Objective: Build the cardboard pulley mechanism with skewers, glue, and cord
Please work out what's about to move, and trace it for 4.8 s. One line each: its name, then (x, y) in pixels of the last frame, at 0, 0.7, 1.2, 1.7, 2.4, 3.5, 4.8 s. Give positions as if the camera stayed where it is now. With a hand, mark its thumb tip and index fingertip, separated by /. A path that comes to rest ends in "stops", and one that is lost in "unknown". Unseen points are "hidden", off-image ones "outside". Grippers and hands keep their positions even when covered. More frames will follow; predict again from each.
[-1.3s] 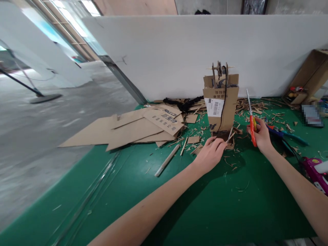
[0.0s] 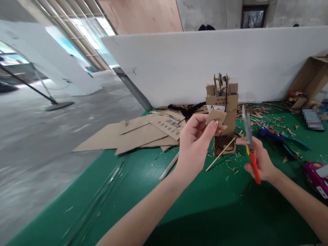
red and yellow handled scissors: (250, 145) (239, 150) (239, 149) (239, 149) (242, 145) (242, 145) (242, 148)
small cardboard piece: (216, 119) (219, 124) (224, 129) (224, 130) (219, 127) (220, 128) (221, 130)
left hand: (218, 119)/(214, 122) (222, 126)/(217, 128) (227, 132)/(223, 136) (229, 133)/(223, 138) (222, 129)/(218, 130) (224, 130)/(218, 133) (224, 131)/(223, 132)
right hand: (242, 165)/(244, 138) (233, 168)/(232, 142) (234, 163)/(233, 143) (235, 167)/(234, 144) (239, 168)/(236, 143) (237, 167)/(237, 142) (236, 164)/(237, 145)

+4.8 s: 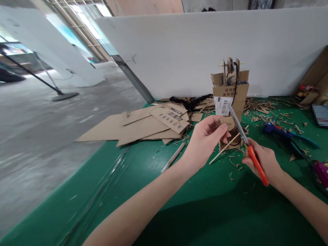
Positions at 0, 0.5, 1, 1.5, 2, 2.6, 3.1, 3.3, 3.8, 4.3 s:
left hand: (230, 125)/(229, 125) (230, 124)/(230, 125) (229, 124)/(230, 125) (230, 125)/(227, 121) (234, 125)/(230, 124) (234, 127)/(229, 126) (230, 123)/(227, 119) (231, 125)/(229, 121) (232, 126)/(229, 125) (233, 127)/(231, 127)
right hand: (241, 161)/(242, 141) (245, 169)/(238, 139) (243, 161)/(243, 141) (247, 168)/(235, 144) (244, 168)/(238, 138) (240, 160)/(239, 142) (243, 164)/(239, 137) (242, 165)/(239, 137) (241, 165)/(238, 139) (241, 155)/(242, 143)

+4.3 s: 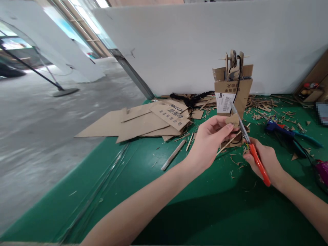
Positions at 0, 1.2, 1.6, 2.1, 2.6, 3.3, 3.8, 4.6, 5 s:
left hand: (236, 125)/(233, 125) (235, 124)/(234, 121) (232, 121)/(229, 119) (235, 123)/(234, 121) (233, 122)/(229, 118) (234, 122)/(230, 120) (232, 120)/(228, 118) (232, 124)/(229, 122) (232, 125)/(228, 123)
right hand: (242, 153)/(243, 141) (243, 153)/(245, 142) (245, 164)/(240, 137) (243, 159)/(241, 141) (244, 155)/(243, 139) (242, 157)/(240, 143) (244, 153)/(244, 137) (242, 157)/(241, 141) (242, 153)/(242, 142)

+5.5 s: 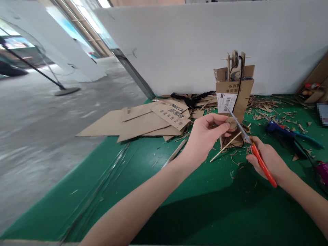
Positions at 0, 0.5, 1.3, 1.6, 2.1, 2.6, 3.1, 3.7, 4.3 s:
red and yellow handled scissors: (251, 142) (250, 143) (250, 143) (250, 143) (251, 143) (252, 142) (258, 135) (255, 137) (250, 143)
left hand: (233, 123)/(230, 121) (233, 125)/(233, 121) (233, 126)/(232, 122) (232, 126)/(231, 122) (230, 123)/(224, 111) (225, 123)/(219, 100) (228, 123)/(225, 107) (233, 129)/(229, 124) (229, 123)/(221, 121)
right hand: (246, 151)/(246, 140) (243, 157)/(241, 145) unknown

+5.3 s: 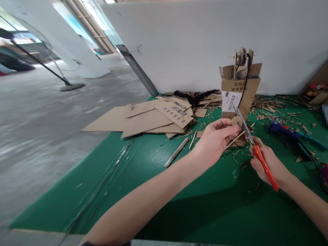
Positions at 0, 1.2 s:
left hand: (240, 127)/(231, 125) (237, 120)/(234, 121)
right hand: (247, 159)/(244, 151) (246, 158)/(246, 136)

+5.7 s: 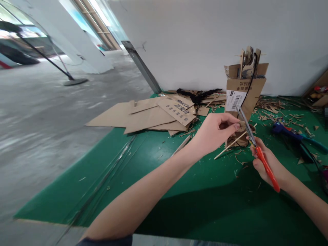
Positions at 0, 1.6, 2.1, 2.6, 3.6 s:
red and yellow handled scissors: hidden (253, 145) (263, 137) (278, 139) (258, 145)
small cardboard piece: (241, 126) (238, 126) (237, 118) (240, 119) (241, 119)
left hand: (240, 125)/(243, 129) (237, 126)/(240, 131) (236, 117)/(236, 114) (241, 122)/(238, 116) (243, 122)/(235, 121)

